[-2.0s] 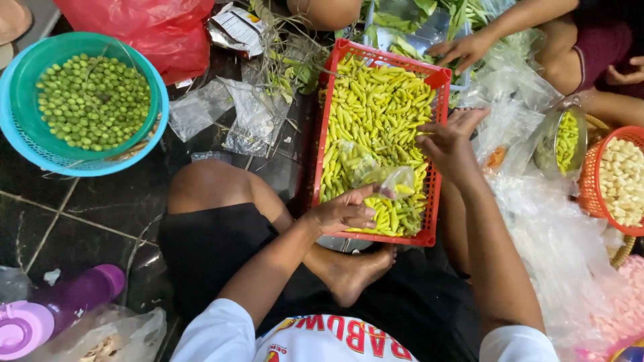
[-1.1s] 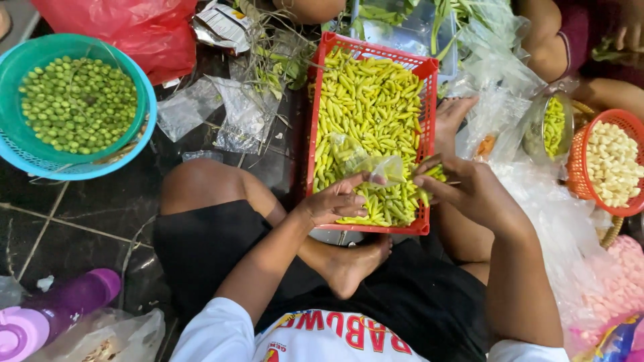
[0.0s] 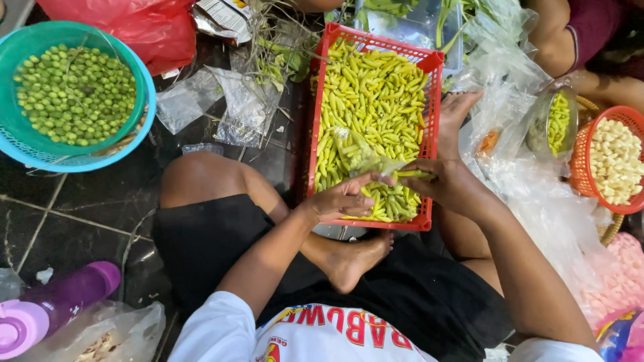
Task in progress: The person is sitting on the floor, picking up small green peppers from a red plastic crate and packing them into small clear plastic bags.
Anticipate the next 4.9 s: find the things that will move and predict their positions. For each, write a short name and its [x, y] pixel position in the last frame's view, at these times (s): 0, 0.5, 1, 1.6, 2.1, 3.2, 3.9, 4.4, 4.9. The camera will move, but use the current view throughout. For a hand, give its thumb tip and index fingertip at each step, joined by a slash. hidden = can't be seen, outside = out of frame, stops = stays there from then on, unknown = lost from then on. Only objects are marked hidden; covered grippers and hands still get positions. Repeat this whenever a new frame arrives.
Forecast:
small clear plastic bag of green peppers: [362, 158] [360, 158] [361, 157] [384, 159] [391, 157] [425, 183] [409, 235] [388, 204] [403, 254]
left hand: [375, 201]/[395, 177] [374, 203]/[393, 183] [375, 202]/[397, 181] [367, 208]/[398, 178] [366, 218]/[405, 173] [310, 208]/[352, 164] [350, 223]/[371, 185] [352, 228]/[365, 186] [404, 273]/[357, 287]
right hand: [405, 183]/[401, 168] [405, 188]/[402, 165] [421, 154]/[414, 144] [436, 163]/[440, 152] [408, 196]/[429, 129] [437, 160]/[401, 152] [419, 221]/[399, 212] [406, 205]/[412, 201] [420, 206]/[397, 216]

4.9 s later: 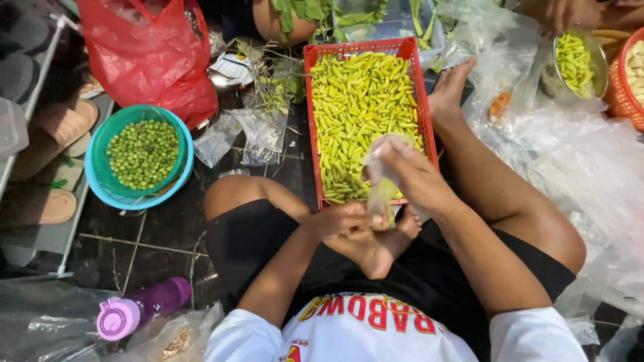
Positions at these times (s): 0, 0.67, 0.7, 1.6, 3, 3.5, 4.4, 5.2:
small clear plastic bag of green peppers: [381, 197] [386, 218] [384, 220] [371, 288] [383, 221] [390, 191] [376, 175] [384, 182]
left hand: [387, 214]/[349, 233] [368, 209]/[370, 215] [367, 212]/[368, 218] [371, 285]/[362, 285] [376, 209]/[375, 220] [377, 181]/[373, 191] [381, 187]/[389, 192] [375, 194]/[384, 202]
right hand: [384, 151]/[370, 167] [414, 214]/[413, 202] [412, 221]/[412, 211] [434, 290]/[432, 311] [399, 197]/[390, 196] [383, 193]/[381, 178] [385, 187]/[388, 182] [387, 186]/[391, 188]

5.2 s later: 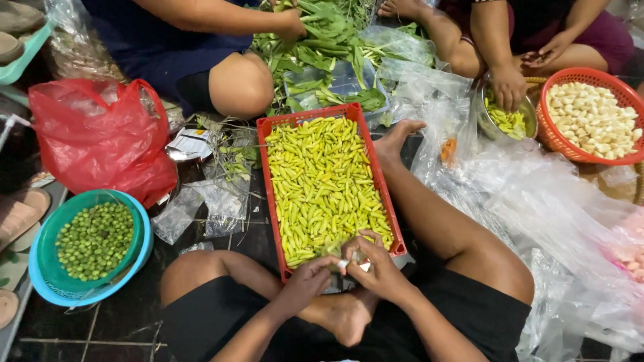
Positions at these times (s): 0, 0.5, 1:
small clear plastic bag of green peppers: [340, 255] [335, 290] [328, 300]
left hand: [334, 267]/[344, 275] [330, 303]/[342, 318] [322, 314]/[334, 328]
right hand: [341, 262]/[346, 264] [338, 304]/[344, 316] [338, 313]/[338, 320]

